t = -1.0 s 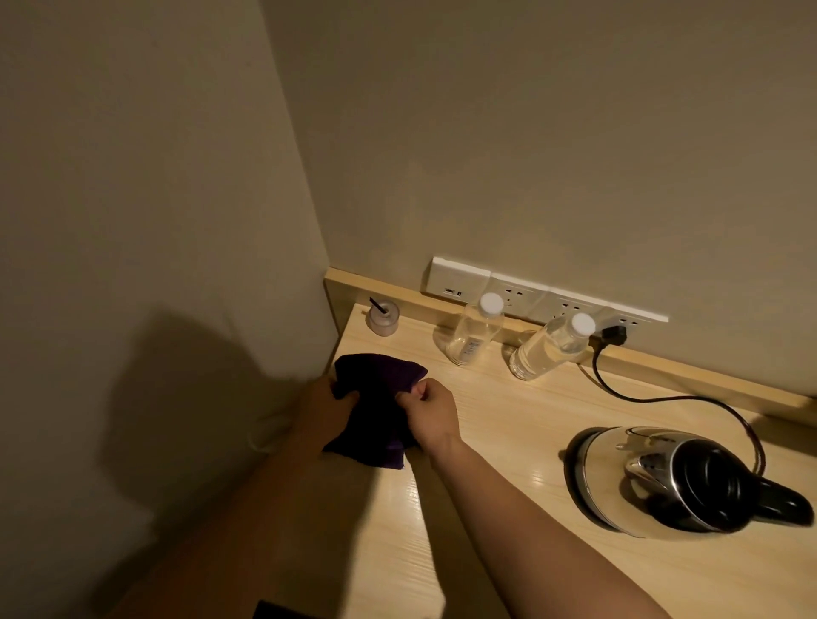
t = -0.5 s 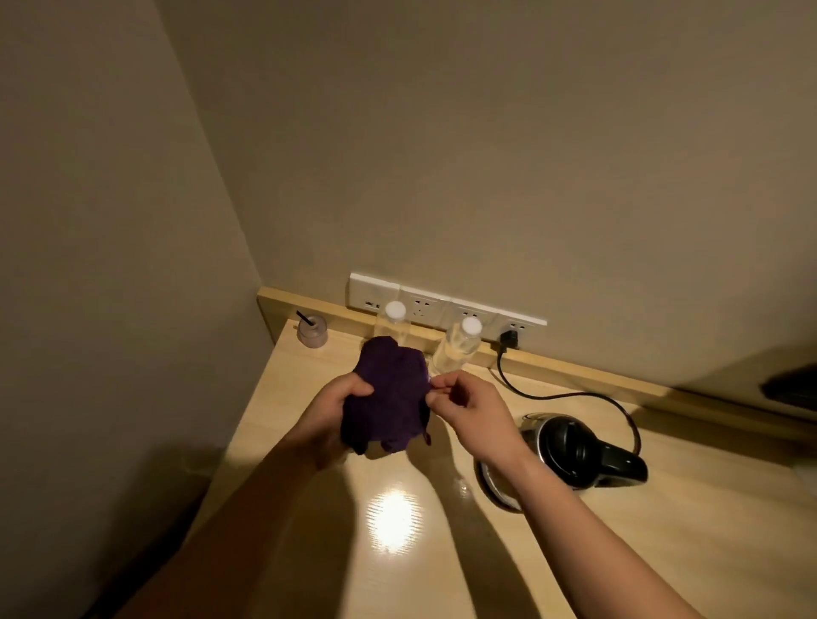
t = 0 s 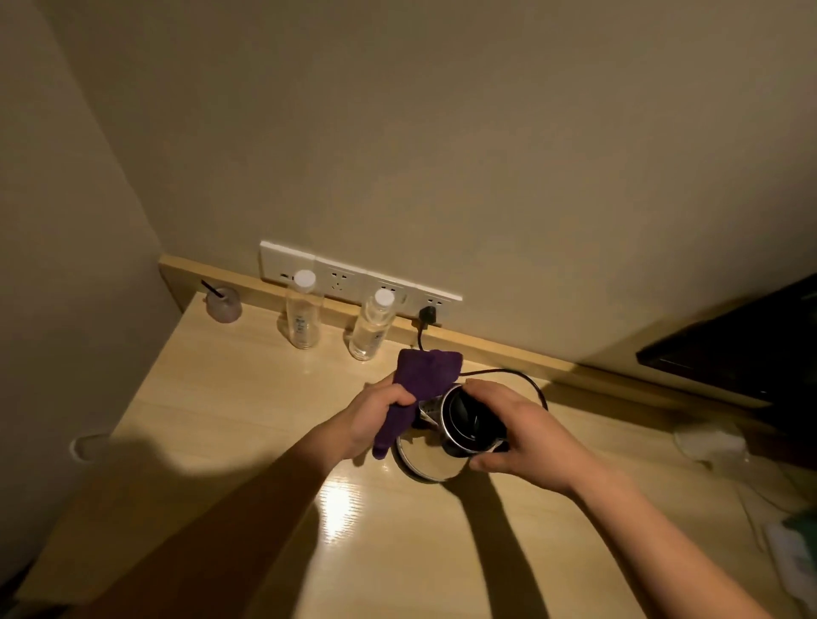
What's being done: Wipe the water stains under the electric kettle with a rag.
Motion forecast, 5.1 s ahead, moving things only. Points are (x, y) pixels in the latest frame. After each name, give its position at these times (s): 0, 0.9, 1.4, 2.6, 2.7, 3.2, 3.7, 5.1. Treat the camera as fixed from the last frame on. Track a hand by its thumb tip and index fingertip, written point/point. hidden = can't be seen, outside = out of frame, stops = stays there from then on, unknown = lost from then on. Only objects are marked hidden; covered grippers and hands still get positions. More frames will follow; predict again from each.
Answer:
purple rag: (417, 385) (440, 375) (428, 389) (423, 417) (411, 418) (407, 419) (409, 413) (272, 409)
steel electric kettle with black lid and handle: (449, 429) (449, 430) (456, 428) (459, 431) (458, 433) (452, 430) (453, 431) (465, 435)
left hand: (409, 397)/(424, 381) (435, 367)/(447, 391) (423, 390)/(437, 398) (430, 420)/(434, 406) (417, 425)/(426, 414) (413, 426)/(431, 419) (413, 411)/(422, 409) (239, 364)/(283, 367)
right hand: (471, 463)/(459, 384) (454, 443)/(471, 375) (455, 444)/(475, 387) (481, 435)/(471, 385) (481, 435)/(472, 386) (473, 432)/(473, 401) (434, 454)/(462, 405) (310, 389)/(301, 394)

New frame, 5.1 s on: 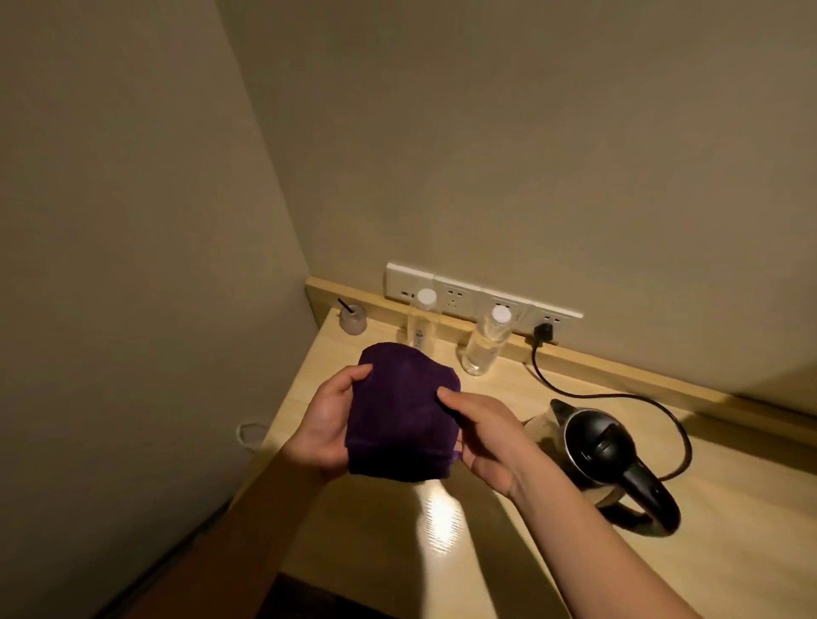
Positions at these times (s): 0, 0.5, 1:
purple rag: (402, 413) (366, 391) (358, 393)
left hand: (376, 371)/(410, 376) (348, 364)/(347, 362) (333, 373)/(333, 347)
right hand: (436, 398)/(426, 402) (386, 389)/(395, 383) (380, 395)/(393, 369)

